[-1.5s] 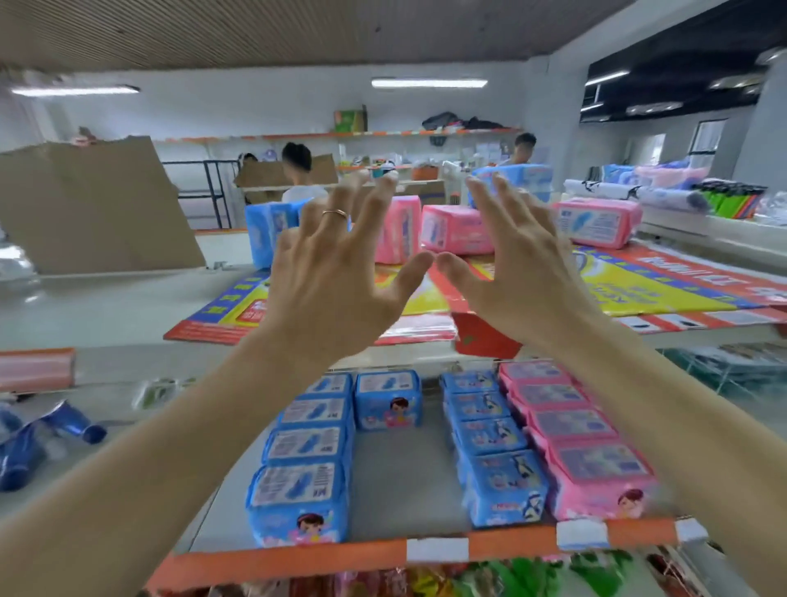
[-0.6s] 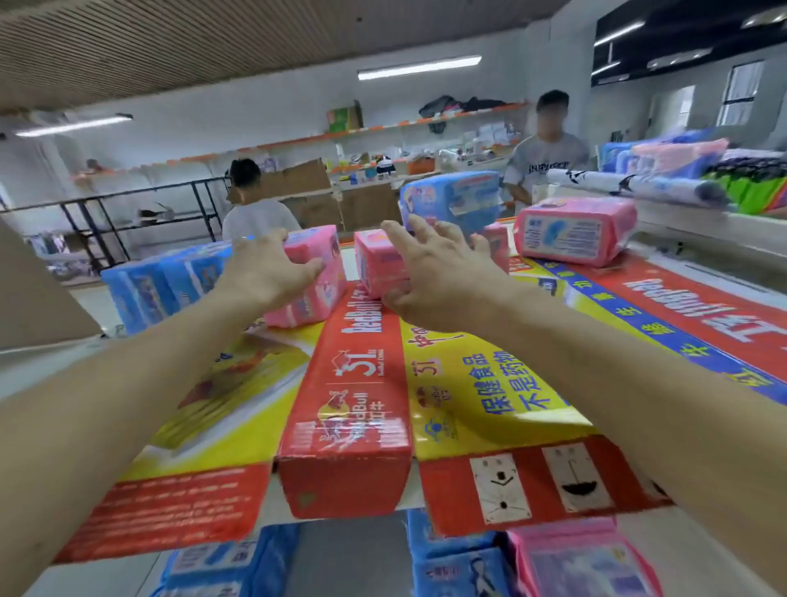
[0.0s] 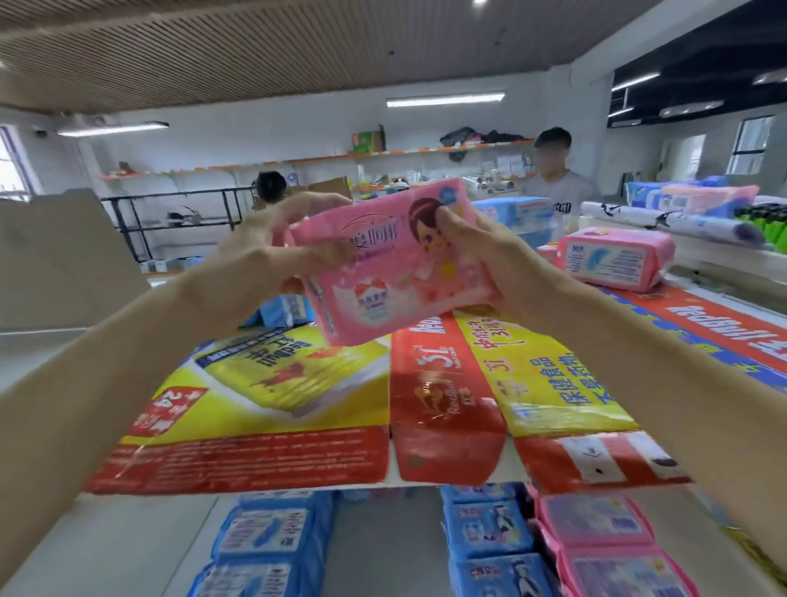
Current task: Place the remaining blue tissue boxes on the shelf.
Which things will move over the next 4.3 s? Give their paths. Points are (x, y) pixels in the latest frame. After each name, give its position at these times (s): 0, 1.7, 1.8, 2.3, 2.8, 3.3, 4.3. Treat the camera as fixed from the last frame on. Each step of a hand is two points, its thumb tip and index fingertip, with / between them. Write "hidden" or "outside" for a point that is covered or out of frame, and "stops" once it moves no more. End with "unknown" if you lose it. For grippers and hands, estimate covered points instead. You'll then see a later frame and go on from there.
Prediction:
pink tissue pack: (391, 262) hidden outside outside (669, 580) (705, 510) (714, 467)

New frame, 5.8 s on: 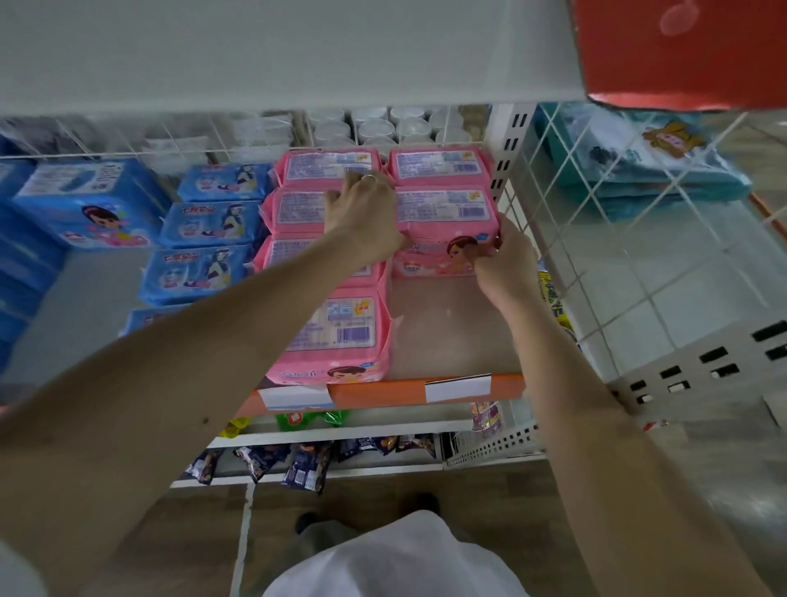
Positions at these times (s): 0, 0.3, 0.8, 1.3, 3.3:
pink tissue pack: (445, 227) (443, 226) (435, 240) stops
pink tissue pack: (332, 336) (332, 336) (332, 336) (332, 329) (290, 357)
left hand: (411, 240)/(385, 203) (411, 239)/(386, 195) (278, 374)/(235, 277) (297, 372)/(264, 287) unknown
right hand: (468, 247)/(476, 217) (466, 245)/(484, 213) (325, 364)/(385, 261) (311, 366)/(367, 258) unknown

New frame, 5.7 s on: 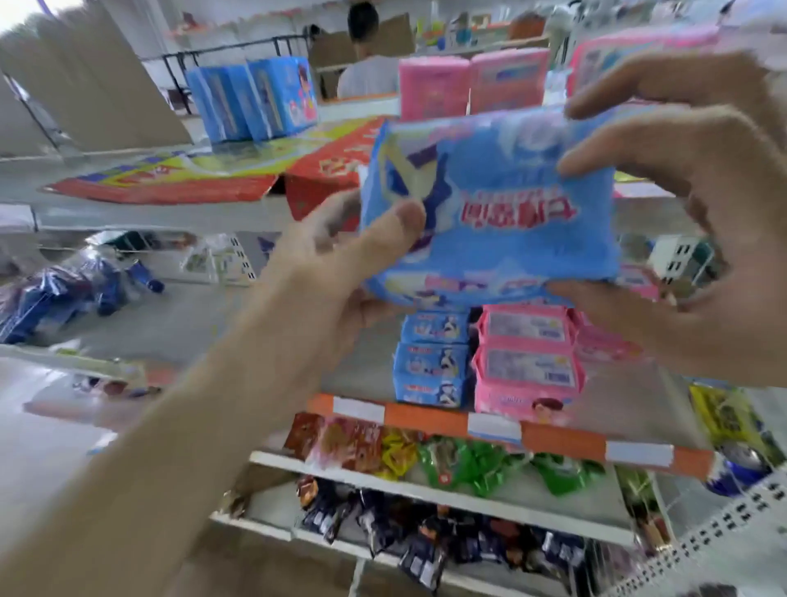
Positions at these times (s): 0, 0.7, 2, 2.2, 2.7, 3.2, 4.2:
blue tissue pack: (489, 207) (416, 458) (325, 503) (364, 493) (430, 442) (434, 361) (444, 263)
left hand: (425, 218)/(422, 202) (387, 478)/(364, 408) (287, 509)/(332, 454) (319, 492)/(350, 440) (401, 456)/(405, 433) (404, 370)/(409, 371) (420, 270)/(417, 275)
right hand: (543, 262)/(550, 170) (428, 462)/(455, 390) (322, 474)/(350, 423) (384, 479)/(389, 434) (473, 436)/(463, 405) (458, 369)/(453, 368) (460, 268)/(464, 267)

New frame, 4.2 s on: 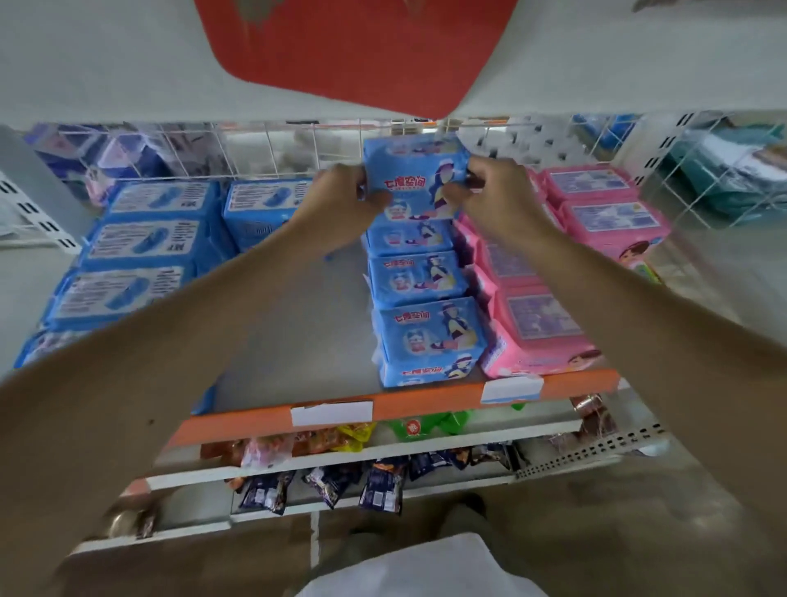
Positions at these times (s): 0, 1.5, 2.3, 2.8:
left hand: (383, 192)/(378, 200) (411, 290)/(392, 229) outside unknown
right hand: (445, 184)/(446, 182) (443, 297)/(454, 231) outside unknown

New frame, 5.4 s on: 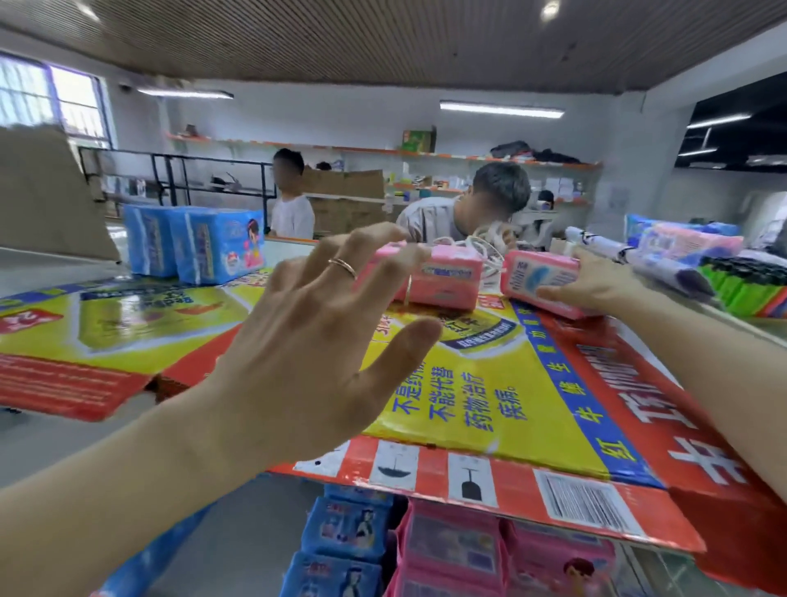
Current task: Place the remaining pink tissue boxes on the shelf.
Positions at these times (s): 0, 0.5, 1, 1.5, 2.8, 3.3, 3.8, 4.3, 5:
pink tissue pack: (547, 282) (554, 288) (530, 261) (347, 500) outside outside outside outside outside
right hand: (537, 292)/(567, 271) (542, 295)/(559, 277) (511, 305)/(552, 218) outside/(464, 453) unknown

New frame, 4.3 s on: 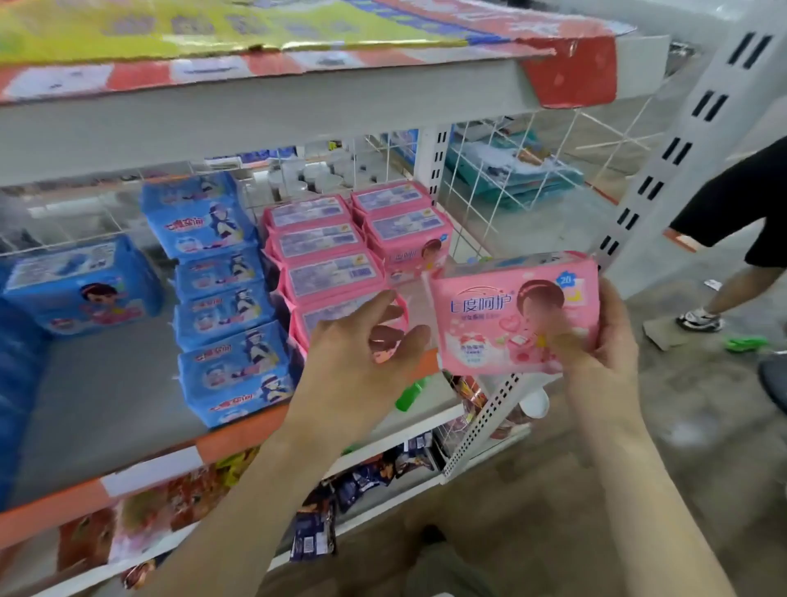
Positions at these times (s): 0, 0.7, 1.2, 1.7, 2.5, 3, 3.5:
pink tissue pack: (514, 314) (460, 249) (432, 268) stops
left hand: (421, 329)/(412, 302) (436, 249)/(421, 267) (414, 276)/(395, 277) (398, 275)/(396, 261) (399, 350)/(365, 316) (271, 435)/(220, 345) unknown
right hand: (549, 314)/(574, 274) (486, 265)/(485, 228) (454, 282)/(453, 246) (449, 281)/(450, 248) (434, 296)/(446, 252) (305, 393)/(324, 290) (69, 139)/outside

